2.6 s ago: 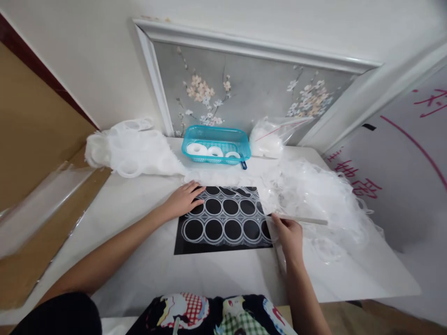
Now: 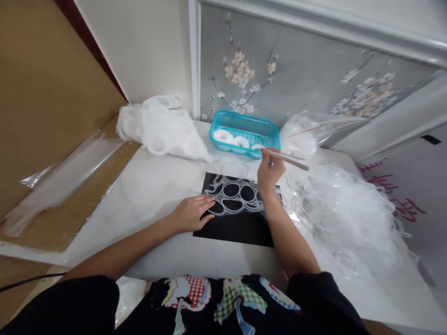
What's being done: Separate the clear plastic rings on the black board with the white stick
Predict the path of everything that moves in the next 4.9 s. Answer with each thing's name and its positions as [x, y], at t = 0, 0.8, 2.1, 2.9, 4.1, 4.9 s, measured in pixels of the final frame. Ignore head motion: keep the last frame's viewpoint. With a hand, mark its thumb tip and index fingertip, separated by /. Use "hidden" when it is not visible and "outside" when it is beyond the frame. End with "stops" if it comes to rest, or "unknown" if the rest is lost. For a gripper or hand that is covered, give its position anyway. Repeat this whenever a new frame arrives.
white stick tool: [285, 159] [253, 192] [267, 198] [280, 200] [305, 211] [302, 204]
sheet of clear plastic rings: [239, 195] [245, 202] [241, 199] [239, 199] [240, 196] [243, 196]
left hand: [214, 215]/[216, 204] [230, 224]/[232, 208] [241, 233]/[246, 215] [254, 235]/[254, 217] [269, 235]/[269, 217] [274, 234]/[276, 214]
right hand: [248, 164]/[238, 164] [233, 195]/[230, 198] [251, 198]/[247, 200] [271, 198]/[266, 201] [288, 201]/[282, 202] [284, 201]/[279, 203]

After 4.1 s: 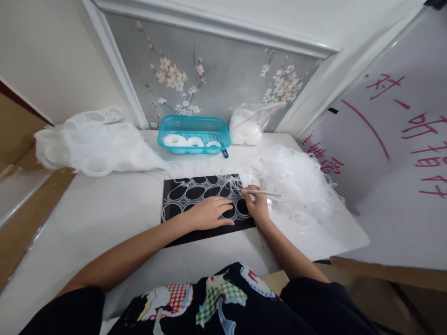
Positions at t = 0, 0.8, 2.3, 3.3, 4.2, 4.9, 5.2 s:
white stick tool: [261, 193] [258, 188] [318, 217] [278, 215] [300, 215] [297, 220] [293, 217]
sheet of clear plastic rings: [203, 197] [208, 196] [207, 197] [207, 200] [208, 195] [211, 194] [214, 194]
left hand: [234, 225]/[234, 208] [241, 222]/[241, 203] [238, 248]/[241, 224] [243, 240]/[243, 225] [252, 210]/[252, 205] [255, 203]/[252, 207] [256, 209]/[251, 215]
right hand: [246, 189]/[242, 191] [243, 190]/[240, 193] [287, 201]/[281, 199] [256, 209]/[250, 211] [275, 209]/[270, 208] [273, 213]/[267, 214] [270, 212]/[266, 212]

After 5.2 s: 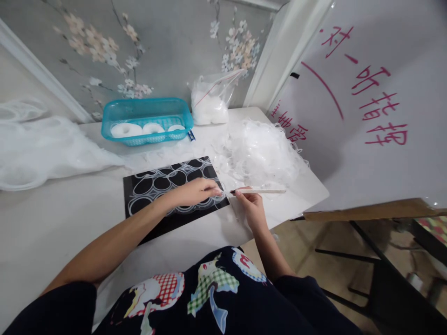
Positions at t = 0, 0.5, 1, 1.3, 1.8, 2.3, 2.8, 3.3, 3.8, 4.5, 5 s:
white stick tool: [258, 192] [261, 192] [261, 193] [263, 194] [261, 195] [238, 187] [238, 189] [267, 168] [226, 196] [219, 206] [206, 202]
bunch of loose clear plastic rings: hidden hidden hidden [218, 216] [216, 215] [209, 226] [202, 237] [204, 240] [179, 250] [183, 250] [155, 255]
left hand: [221, 192]/[219, 199] [222, 195]/[224, 192] [220, 182]/[220, 185] [225, 208]/[225, 209] [222, 202]/[221, 206] [213, 220]/[211, 227] [220, 221]/[222, 206] [217, 220]/[223, 209] [198, 228]/[203, 215] [200, 226]/[205, 215] [174, 236]/[183, 224]
right hand: [236, 191]/[234, 193] [240, 191]/[238, 193] [239, 192]/[237, 194] [241, 191]/[238, 194] [239, 192]/[236, 194] [219, 191]/[216, 193] [220, 192]/[217, 194] [250, 155]/[246, 156] [206, 202]/[204, 206] [217, 196]/[210, 195] [185, 210]/[183, 215]

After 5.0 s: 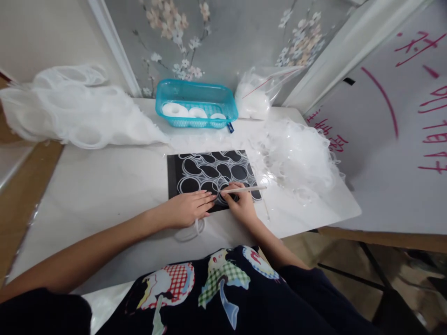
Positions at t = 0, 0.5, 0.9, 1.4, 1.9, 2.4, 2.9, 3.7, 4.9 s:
white stick tool: [243, 190] [237, 205] [276, 176] [308, 174] [281, 179] [272, 174] [266, 178] [253, 150] [249, 154]
sheet of clear plastic rings: [215, 175] [216, 178] [217, 176] [218, 178] [219, 174] [219, 170] [225, 169] [215, 180] [209, 174]
bunch of loose clear plastic rings: [190, 229] [194, 232] [193, 231] [191, 224] [225, 195] [236, 197] [237, 195] [170, 167] hidden
left hand: [209, 216]/[215, 207] [213, 218]/[218, 208] [213, 217]/[219, 208] [215, 206]/[217, 203] [232, 188]/[232, 186] [241, 186]/[241, 185] [234, 190]/[233, 195] [175, 154]/[174, 158] [166, 185]/[163, 176]
right hand: [221, 193]/[218, 198] [224, 200]/[219, 200] [251, 173]/[247, 176] [276, 169]/[277, 173] [264, 181]/[263, 182] [256, 179]/[253, 179] [252, 182]/[250, 182] [243, 153]/[247, 155] [239, 155]/[239, 159]

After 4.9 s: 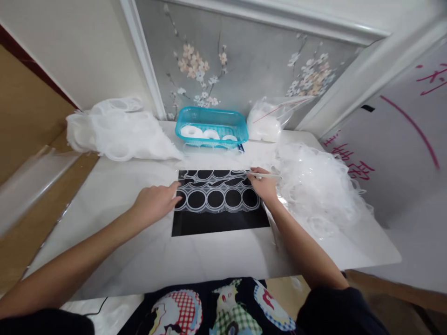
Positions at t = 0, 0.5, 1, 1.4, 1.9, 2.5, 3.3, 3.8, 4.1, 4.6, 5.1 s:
white stick tool: [260, 174] [246, 196] [255, 199] [245, 201] [244, 199] [243, 199] [285, 233] [288, 236] [291, 245] [290, 246] [285, 239]
sheet of clear plastic rings: [218, 191] [218, 189] [218, 190] [218, 190] [219, 191] [211, 192] [212, 200] stops
bunch of loose clear plastic rings: hidden hidden hidden hidden hidden [169, 181] [173, 214] [177, 209] [178, 215] [176, 216] [174, 217]
left hand: [177, 196]/[175, 188] [212, 206]/[211, 210] [214, 189]/[210, 193] [213, 187]/[211, 188] [207, 174]/[205, 175] [181, 147]/[180, 152] [168, 173]/[157, 187] [160, 177]/[145, 194] [165, 179]/[151, 200] [168, 183]/[153, 199] [168, 183]/[154, 203]
right hand: [249, 174]/[249, 178] [227, 200]/[232, 204] [228, 202]/[233, 205] [226, 207]/[229, 211] [227, 207]/[231, 211] [224, 209]/[229, 211] [285, 225]/[274, 234] [288, 232]/[281, 244] [292, 244]/[285, 247] [294, 234]/[284, 251] [286, 236]/[277, 246]

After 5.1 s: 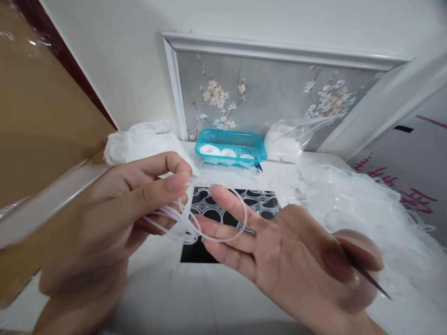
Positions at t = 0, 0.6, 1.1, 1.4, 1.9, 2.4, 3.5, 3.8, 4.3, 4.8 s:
white stick tool: [358, 265] [248, 215] [243, 225] [242, 212] [239, 215] [240, 222] [237, 209] [243, 206] [226, 222] [227, 231]
sheet of clear plastic rings: [241, 205] [233, 209] [228, 210] [230, 210] [230, 211] [232, 210] [230, 209] [229, 211] [226, 215] [227, 217]
bunch of loose clear plastic rings: [194, 220] [188, 242] [178, 218] [183, 220] [191, 223] [192, 223] [200, 222] [198, 219] [200, 242] [200, 241]
left hand: [192, 176]/[173, 201] [192, 236]/[187, 244] [186, 212]/[185, 204] [189, 211]/[188, 211] [207, 250]/[211, 236] [208, 249]/[212, 233] [195, 227]/[194, 223] [180, 221]/[185, 225] [178, 271]/[198, 262] [177, 279]/[201, 262]

